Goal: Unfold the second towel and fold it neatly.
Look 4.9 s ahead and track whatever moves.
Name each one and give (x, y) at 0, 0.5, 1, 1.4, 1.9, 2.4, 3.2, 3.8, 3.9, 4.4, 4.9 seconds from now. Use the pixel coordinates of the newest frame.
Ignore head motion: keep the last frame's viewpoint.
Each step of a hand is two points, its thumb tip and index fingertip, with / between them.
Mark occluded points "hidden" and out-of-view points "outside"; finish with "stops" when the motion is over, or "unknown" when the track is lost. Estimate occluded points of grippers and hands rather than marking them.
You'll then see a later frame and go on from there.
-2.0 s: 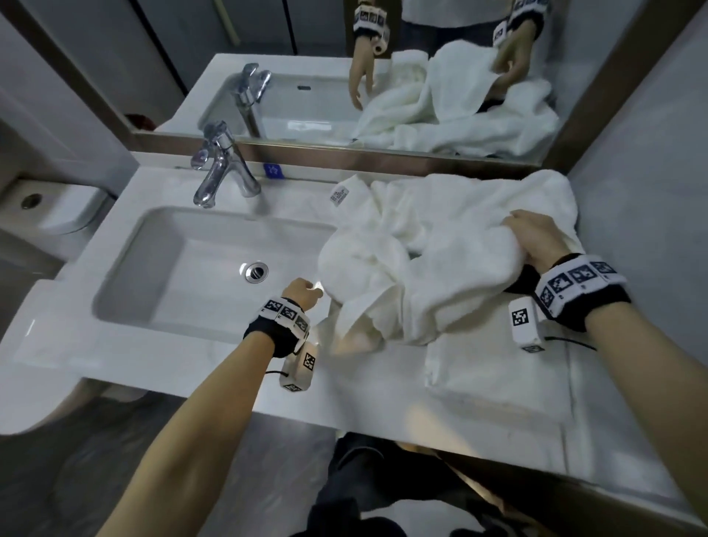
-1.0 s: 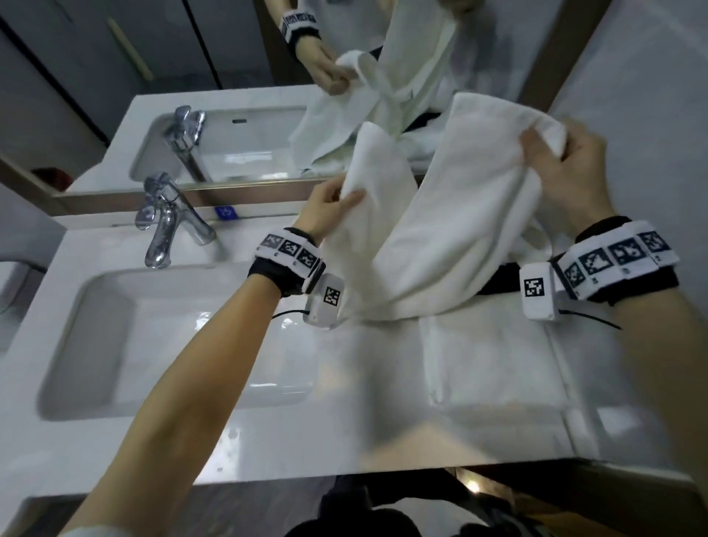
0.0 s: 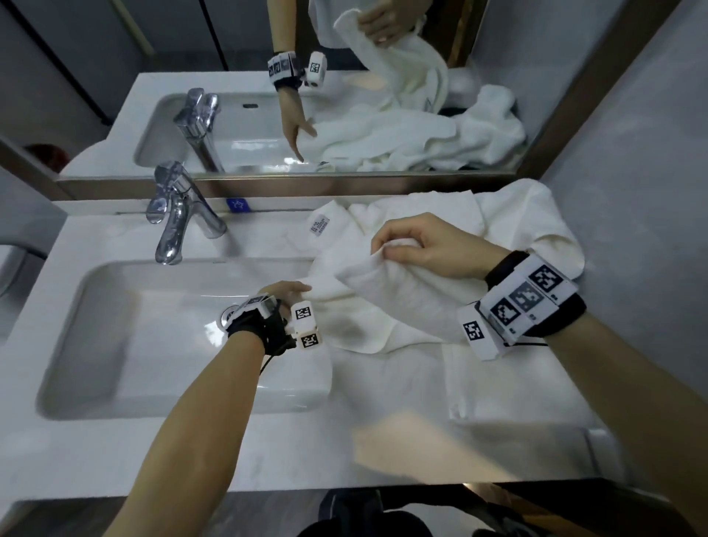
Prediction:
white hand towel with logo: (393, 299) (341, 310) (345, 314) (346, 318) (363, 320) (370, 318) (355, 304) (356, 314) (354, 308) (349, 303) (356, 286)
left hand: (314, 292)/(304, 298) (281, 301)/(287, 277) (295, 333)/(310, 278) (309, 288)/(317, 286) (268, 263)/(285, 259) (299, 265)/(288, 247) (228, 235)/(225, 230) (232, 246)/(232, 246) (220, 246)/(219, 244) (210, 257)/(229, 238) (218, 246)/(232, 241)
right hand: (382, 252)/(373, 256) (332, 286)/(332, 280) (312, 264)/(310, 266) (313, 272)/(314, 272) (319, 282)/(332, 281) (366, 279)/(401, 280) (434, 291)/(461, 279) (436, 326)/(448, 316) (429, 300)/(446, 298) (444, 271)/(452, 277) (476, 212)/(475, 225)

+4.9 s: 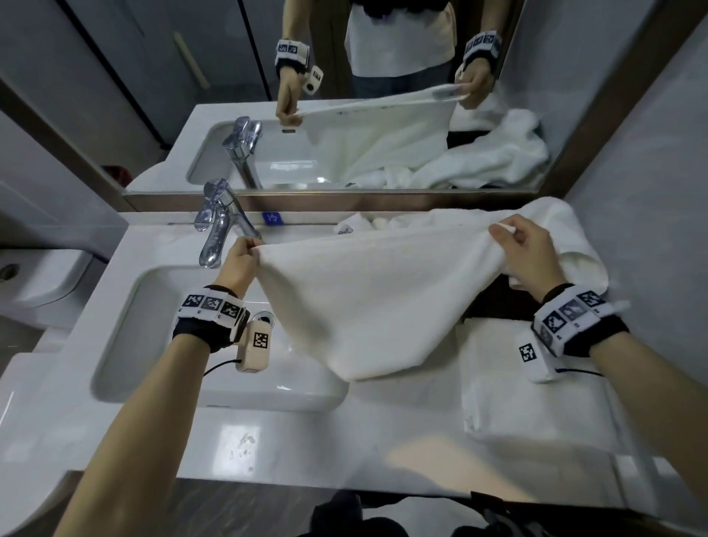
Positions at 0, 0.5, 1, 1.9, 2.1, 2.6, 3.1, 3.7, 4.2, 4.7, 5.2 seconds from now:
white hand towel with logo: (374, 293) (438, 300) (443, 329) (438, 281) (436, 275) (433, 284) (434, 263) (480, 190) (439, 272) (442, 276) (441, 282)
left hand: (252, 252)/(265, 248) (312, 254)/(328, 252) (333, 304)/(342, 303) (326, 216)/(324, 223) (337, 209)/(339, 215) (345, 229)/(345, 253) (326, 205)/(327, 211) (296, 138)/(297, 137) (324, 228)/(327, 215) (337, 248)/(343, 265) (337, 268)/(332, 274)
right hand: (491, 226)/(490, 238) (569, 209)/(564, 231) (544, 283)/(547, 303) (582, 204)/(575, 228) (567, 197)/(567, 217) (540, 229)/(538, 240) (569, 208)/(559, 210) (696, 116)/(692, 124) (543, 207)/(535, 210) (530, 238)/(537, 256) (549, 252)/(554, 250)

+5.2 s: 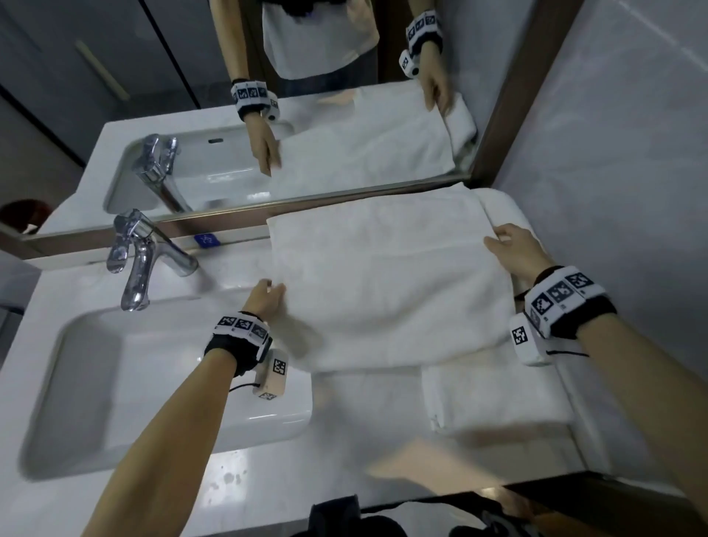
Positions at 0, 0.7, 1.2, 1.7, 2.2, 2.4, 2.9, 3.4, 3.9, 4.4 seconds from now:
white hand towel with logo: (389, 282) (398, 280) (392, 295) (394, 300) (391, 266) (381, 254) (376, 233) (373, 237) (375, 231) (406, 306)
left hand: (282, 285)/(279, 291) (280, 293)/(271, 297) (295, 348)/(288, 356) (281, 405)/(304, 377) (268, 326)/(270, 318) (261, 276)/(258, 284) (272, 216)/(268, 226) (275, 219)/(270, 226) (244, 227)/(241, 220) (268, 290)/(279, 283)
right hand: (485, 238)/(491, 234) (507, 269)/(506, 285) (508, 327)/(528, 321) (523, 364)/(508, 347) (511, 261)/(504, 268) (495, 211)/(494, 227) (469, 172)/(473, 180) (447, 177)/(455, 191) (474, 171)/(465, 171) (503, 234)/(503, 239)

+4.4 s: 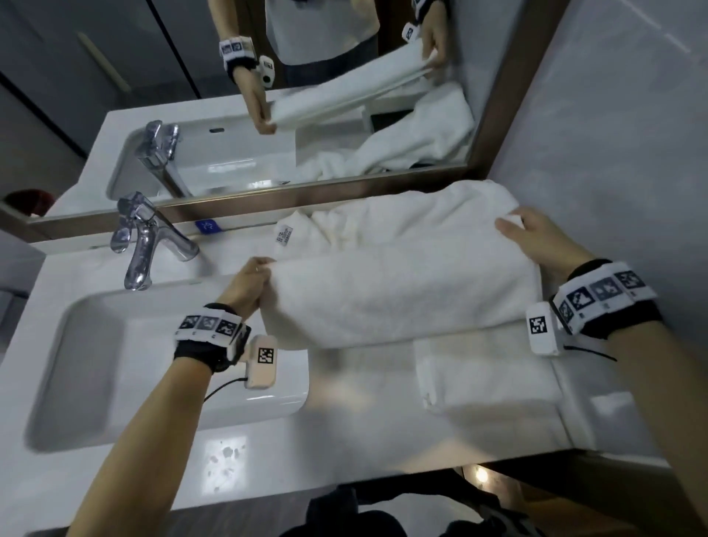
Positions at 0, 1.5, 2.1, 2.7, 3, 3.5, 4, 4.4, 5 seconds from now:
white hand towel with logo: (400, 288) (403, 324) (407, 335) (408, 334) (405, 327) (413, 325) (400, 334) (352, 337) (335, 336)
left hand: (267, 272)/(277, 265) (271, 382)/(293, 363) (343, 341)/(346, 311) (411, 348)/(395, 303) (414, 346)/(394, 301) (410, 354)/(395, 294) (406, 368)/(393, 298) (296, 339)/(298, 343) (260, 330)/(307, 343)
right hand: (496, 218)/(496, 224) (517, 327)/(507, 322) (520, 328)/(530, 322) (482, 272)/(479, 273) (492, 280)/(501, 270) (489, 307)/(485, 291) (437, 294)/(433, 283) (359, 304)/(363, 293) (283, 353)/(298, 308)

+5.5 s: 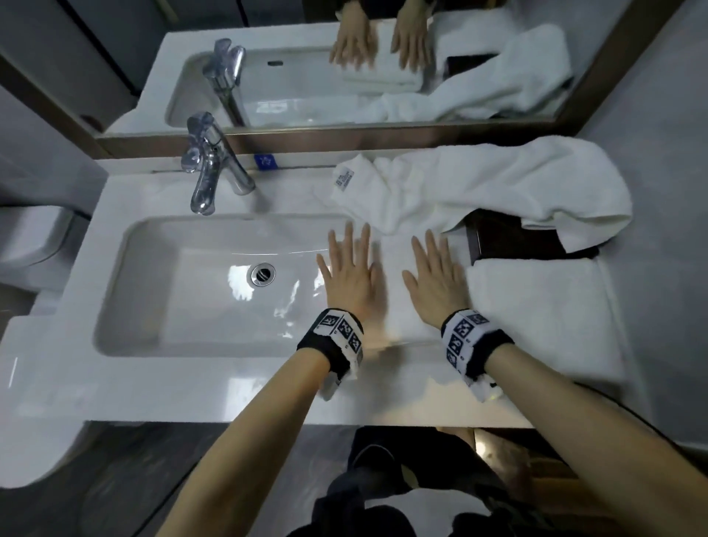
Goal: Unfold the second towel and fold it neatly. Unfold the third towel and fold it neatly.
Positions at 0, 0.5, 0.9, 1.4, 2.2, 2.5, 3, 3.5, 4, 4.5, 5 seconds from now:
white hand towel with logo: (396, 286) (392, 291) (394, 300) (564, 300) (558, 313) stops
white hand towel with tag: (481, 183) (481, 183) (481, 183) (481, 183) (481, 183) (481, 183) (481, 183) (462, 176) (477, 144) (447, 181) (450, 181)
left hand: (374, 260)/(360, 228) (366, 273)/(322, 258) (351, 283)/(352, 294) (496, 276)/(477, 282) (544, 311)/(530, 268) (539, 310)/(528, 268) (431, 221)/(427, 189) (383, 233)/(387, 195) (355, 131)/(355, 141) (381, 225)/(328, 212) (362, 239)/(354, 229)
right hand: (408, 272)/(417, 239) (410, 278)/(430, 243) (429, 281)/(441, 287) (620, 280)/(631, 270) (573, 300)/(590, 267) (570, 302)/(589, 268) (595, 233)/(620, 205) (554, 219)/(570, 187) (609, 99)/(587, 115) (527, 177)/(548, 152) (548, 164)/(540, 178)

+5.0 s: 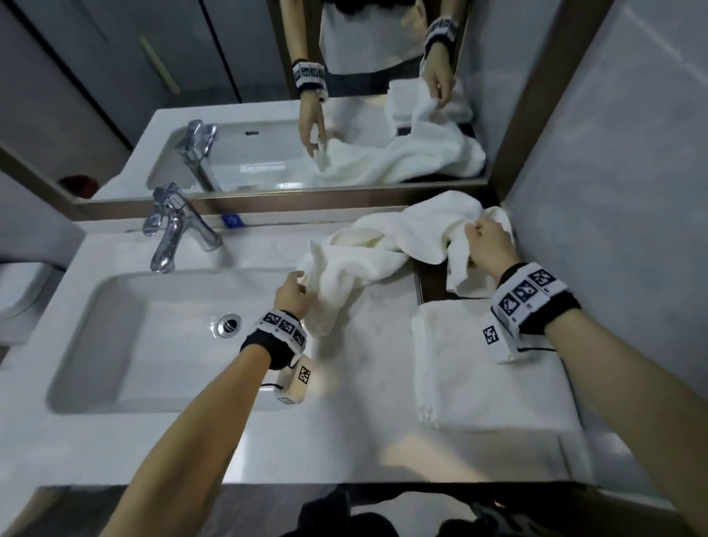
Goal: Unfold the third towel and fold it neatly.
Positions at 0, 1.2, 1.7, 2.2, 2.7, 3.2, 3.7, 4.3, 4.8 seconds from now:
white hand towel with tag: (389, 238) (374, 264) (369, 271) (388, 267) (388, 272) (390, 271) (347, 231) (368, 252) (368, 260)
left hand: (313, 291)/(308, 282) (297, 318)/(297, 326) (277, 270)/(275, 280) (322, 224)/(326, 235) (332, 236)/(348, 245) (342, 246)/(355, 248) (240, 151)/(257, 147) (264, 211)/(267, 211) (305, 203)/(315, 200)
right hand: (470, 223)/(468, 235) (428, 209)/(440, 188) (416, 199)/(398, 196) (352, 213)/(357, 211) (340, 216)/(345, 221) (341, 230)/(352, 236) (393, 199)/(408, 200) (452, 186)/(472, 172) (411, 228)/(411, 200)

